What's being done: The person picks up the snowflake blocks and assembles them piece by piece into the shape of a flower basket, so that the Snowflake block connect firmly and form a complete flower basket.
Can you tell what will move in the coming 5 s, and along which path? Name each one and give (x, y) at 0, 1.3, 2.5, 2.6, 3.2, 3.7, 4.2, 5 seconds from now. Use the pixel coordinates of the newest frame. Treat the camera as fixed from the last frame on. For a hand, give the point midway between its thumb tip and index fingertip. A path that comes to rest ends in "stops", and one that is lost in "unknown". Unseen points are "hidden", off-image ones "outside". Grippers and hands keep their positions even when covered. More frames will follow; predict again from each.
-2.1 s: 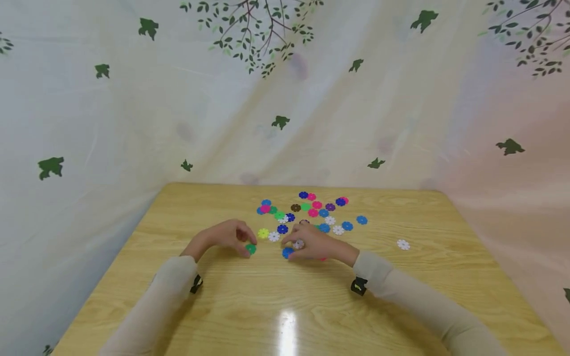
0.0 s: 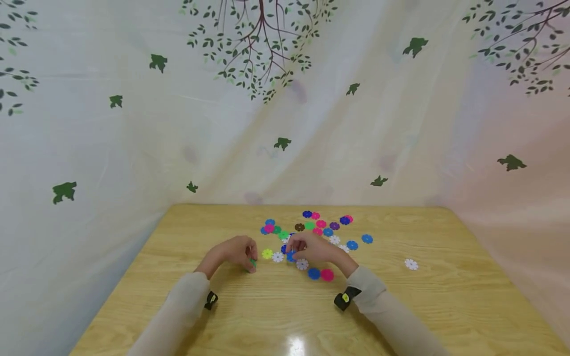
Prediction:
green snowflake block: (254, 263) (287, 216) (292, 219) (292, 219) (269, 209) (273, 211) (282, 213) (284, 213)
blue snowflake block: (290, 257) (298, 214) (297, 216) (297, 216) (276, 208) (276, 219) (286, 222) (289, 219)
brown snowflake block: (302, 251) (302, 251) (302, 251) (302, 251) (301, 251) (305, 253) (293, 213) (292, 209)
left hand: (255, 264) (289, 213) (295, 217) (294, 217) (273, 209) (274, 211) (283, 213) (285, 213)
right hand: (291, 255) (298, 212) (300, 214) (299, 214) (300, 255) (306, 254) (293, 211) (293, 209)

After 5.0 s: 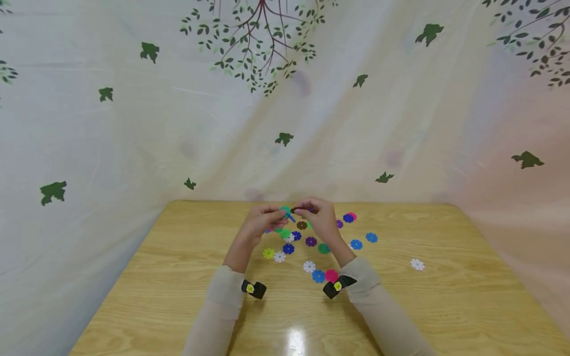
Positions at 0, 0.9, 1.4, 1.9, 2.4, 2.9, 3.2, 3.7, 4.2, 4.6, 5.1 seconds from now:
green snowflake block: (286, 212) (296, 215) (284, 206) (286, 204) (287, 204) (290, 207) (285, 202) (276, 197) (278, 199) (279, 202) (280, 205)
blue snowflake block: (291, 218) (298, 225) (288, 214) (290, 210) (292, 211) (295, 213) (288, 210) (276, 206) (277, 210) stops
brown snowflake block: (295, 210) (303, 219) (292, 208) (295, 204) (294, 206) (297, 208) (293, 206) (281, 204) (283, 209) (284, 211) (285, 214)
white snowflake block: (309, 266) (309, 266) (309, 266) (309, 266) (309, 266) (309, 266) (309, 266) (309, 266) (310, 261) (308, 239) (299, 210)
left hand: (287, 212) (296, 214) (285, 206) (286, 204) (287, 205) (292, 207) (286, 203) (279, 198) (281, 200) (281, 201) (283, 204)
right hand: (295, 208) (293, 219) (292, 205) (295, 202) (295, 203) (299, 203) (293, 205) (307, 240) (311, 259) (306, 233) (297, 206)

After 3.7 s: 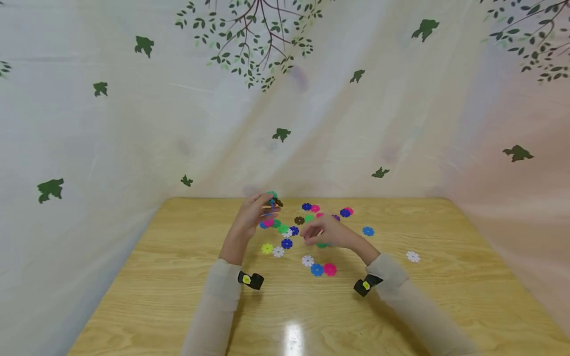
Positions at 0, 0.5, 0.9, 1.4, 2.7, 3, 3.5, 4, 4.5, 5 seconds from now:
green snowflake block: (273, 196) (275, 197) (276, 200) (277, 204) (284, 205) (283, 205) (279, 199) stops
brown snowflake block: (278, 202) (280, 206) (280, 209) (281, 213) (287, 212) (286, 212) (280, 210) (274, 212) stops
white snowflake block: (307, 261) (306, 259) (304, 236) (295, 206) (291, 203) (290, 205) (286, 203) (283, 205) (280, 206) (277, 208)
left hand: (276, 196) (277, 198) (278, 200) (279, 203) (286, 203) (285, 202) (285, 197) (280, 202) (280, 195) (279, 193)
right hand: (304, 240) (308, 259) (303, 233) (294, 205) (292, 205) (292, 206) (287, 206) (305, 235) (315, 266) (313, 268)

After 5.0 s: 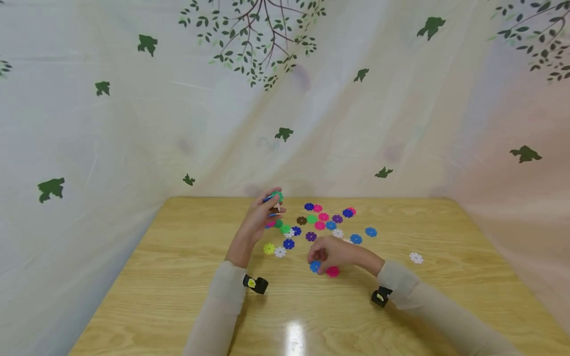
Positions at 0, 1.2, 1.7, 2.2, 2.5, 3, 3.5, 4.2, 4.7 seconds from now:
green snowflake block: (278, 197) (283, 203) (284, 202) (284, 200) (284, 201) (285, 206) (280, 201) stops
white snowflake block: (279, 208) (283, 211) (285, 210) (286, 208) (288, 210) (290, 217) (282, 211) (273, 209) (274, 212)
blue snowflake block: (315, 266) (292, 204) (290, 203) (290, 201) (291, 202) (292, 210) (289, 207) (280, 207) (282, 208)
pink snowflake block: (333, 271) (333, 271) (333, 271) (333, 271) (333, 271) (333, 271) (333, 271) (332, 271) (323, 249)
left hand: (281, 192) (285, 197) (286, 196) (287, 196) (289, 197) (291, 204) (284, 198) (276, 196) (278, 194)
right hand: (314, 268) (295, 206) (294, 204) (293, 203) (296, 204) (295, 210) (295, 210) (333, 272) (321, 253)

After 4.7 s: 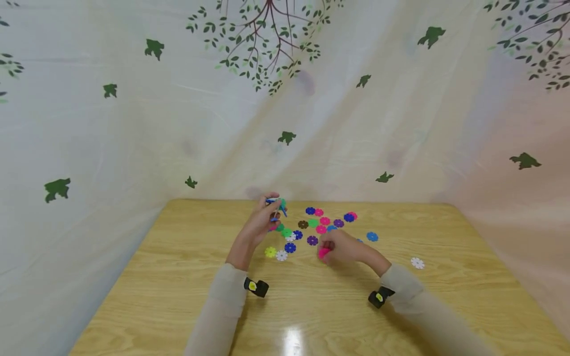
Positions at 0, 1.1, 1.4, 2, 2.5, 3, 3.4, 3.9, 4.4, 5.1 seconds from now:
pink snowflake block: (324, 252) (294, 206) (292, 207) (292, 208) (291, 206) (289, 209) (284, 214) (285, 213) (283, 217) (281, 217)
blue snowflake block: (333, 245) (333, 245) (333, 245) (333, 245) (333, 245) (333, 245) (333, 245) (333, 245) (334, 244) (300, 206)
right hand: (322, 256) (295, 207) (292, 210) (293, 210) (292, 209) (288, 211) (299, 217) (333, 239) (335, 245) (303, 206)

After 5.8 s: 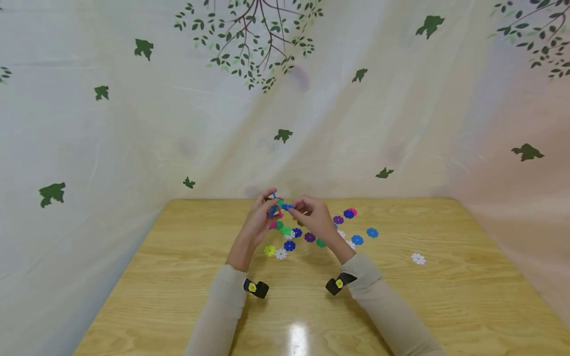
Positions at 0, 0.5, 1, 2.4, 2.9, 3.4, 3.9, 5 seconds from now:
green snowflake block: (322, 242) (322, 242) (322, 242) (322, 242) (316, 233) (298, 206) (295, 210) (287, 212)
right hand: (291, 209) (292, 208) (292, 208) (322, 242) (316, 230) (301, 206) (299, 211) (290, 213)

